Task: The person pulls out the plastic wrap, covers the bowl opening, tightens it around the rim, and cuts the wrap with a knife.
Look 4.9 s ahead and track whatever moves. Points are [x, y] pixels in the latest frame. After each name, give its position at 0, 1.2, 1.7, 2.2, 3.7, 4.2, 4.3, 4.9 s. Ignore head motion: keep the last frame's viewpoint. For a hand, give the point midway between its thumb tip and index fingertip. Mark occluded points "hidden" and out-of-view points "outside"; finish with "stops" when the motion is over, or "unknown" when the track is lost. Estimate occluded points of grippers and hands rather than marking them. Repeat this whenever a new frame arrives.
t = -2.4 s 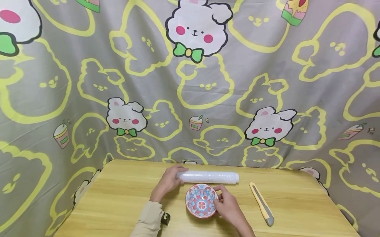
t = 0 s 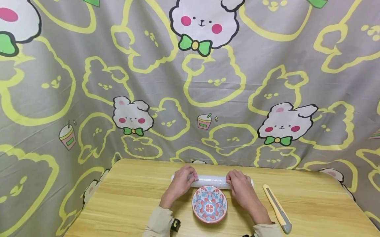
left hand: [197, 181] [188, 177] [189, 172] [188, 169] [187, 153] [187, 148] [186, 148] [182, 160]
right hand: [228, 183] [228, 175] [230, 174] [230, 171] [231, 152] [233, 146] [233, 146] [234, 166]

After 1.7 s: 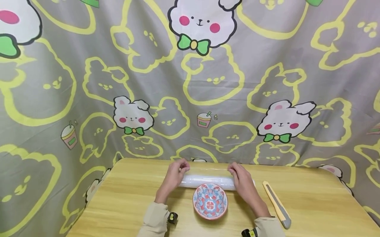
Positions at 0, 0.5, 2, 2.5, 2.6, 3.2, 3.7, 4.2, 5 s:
left hand: [189, 170] [188, 167] [187, 151] [187, 147] [187, 147] [183, 158] [179, 177] [177, 197] [180, 222]
right hand: [230, 171] [230, 168] [231, 149] [233, 144] [232, 144] [233, 163] [232, 184] [229, 212] [230, 234]

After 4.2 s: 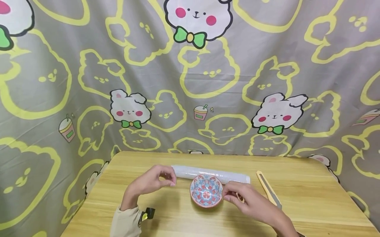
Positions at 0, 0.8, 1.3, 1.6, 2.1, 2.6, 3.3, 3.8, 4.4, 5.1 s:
roll of plastic wrap: [210, 174] [210, 174] [210, 174] [210, 174] [210, 174] [210, 174] [209, 174] [210, 174] [219, 177] [228, 189]
red and blue patterned bowl: [207, 191] [207, 191] [207, 191] [207, 191] [206, 191] [205, 190] [205, 190] [207, 190] [207, 185] [207, 183]
left hand: [175, 187] [178, 210] [185, 204] [188, 199] [191, 192] [193, 192] [196, 202] [201, 197] [196, 188] [196, 187]
right hand: [224, 200] [225, 220] [222, 215] [222, 211] [221, 200] [220, 198] [228, 175] [222, 174] [231, 181] [231, 193]

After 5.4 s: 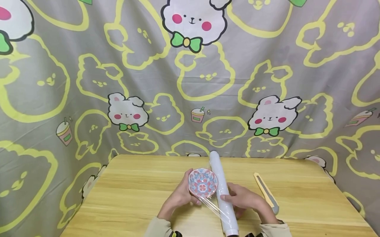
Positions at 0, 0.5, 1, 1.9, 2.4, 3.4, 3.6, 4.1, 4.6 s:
roll of plastic wrap: [222, 190] [222, 188] [222, 189] [226, 187] [229, 187] [232, 187] stops
right hand: [224, 192] [223, 183] [223, 183] [227, 180] [228, 176] [232, 175] [234, 175] [232, 178] [232, 179]

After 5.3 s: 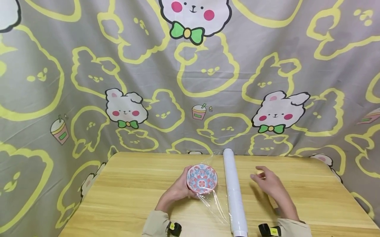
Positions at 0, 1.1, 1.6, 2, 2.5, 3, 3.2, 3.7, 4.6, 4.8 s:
yellow utility knife: hidden [266, 185] [262, 177] [256, 175] [252, 178] [252, 177] [252, 176] [253, 173] [234, 163] [232, 164]
left hand: [196, 183] [197, 183] [197, 183] [197, 183] [197, 183] [197, 183] [197, 183] [197, 183] [207, 152] [214, 150]
right hand: [255, 172] [265, 184] [260, 174] [256, 173] [251, 175] [250, 174] [250, 174] [251, 169] [233, 159] [232, 157]

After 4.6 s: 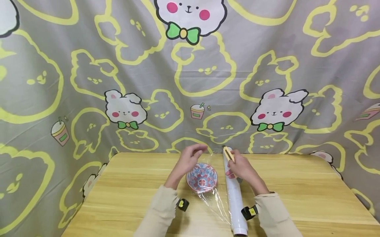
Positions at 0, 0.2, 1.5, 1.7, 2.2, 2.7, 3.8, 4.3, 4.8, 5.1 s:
yellow utility knife: [233, 162] [231, 162] [228, 158] [228, 158] [228, 158] [228, 158] [228, 157] [228, 161] [230, 166] [229, 170]
left hand: [205, 151] [213, 149] [218, 154] [217, 155] [219, 154] stops
right hand: [232, 157] [231, 156] [228, 156] [228, 156] [227, 155] [226, 156] [229, 158] [229, 165] [229, 172] [230, 174]

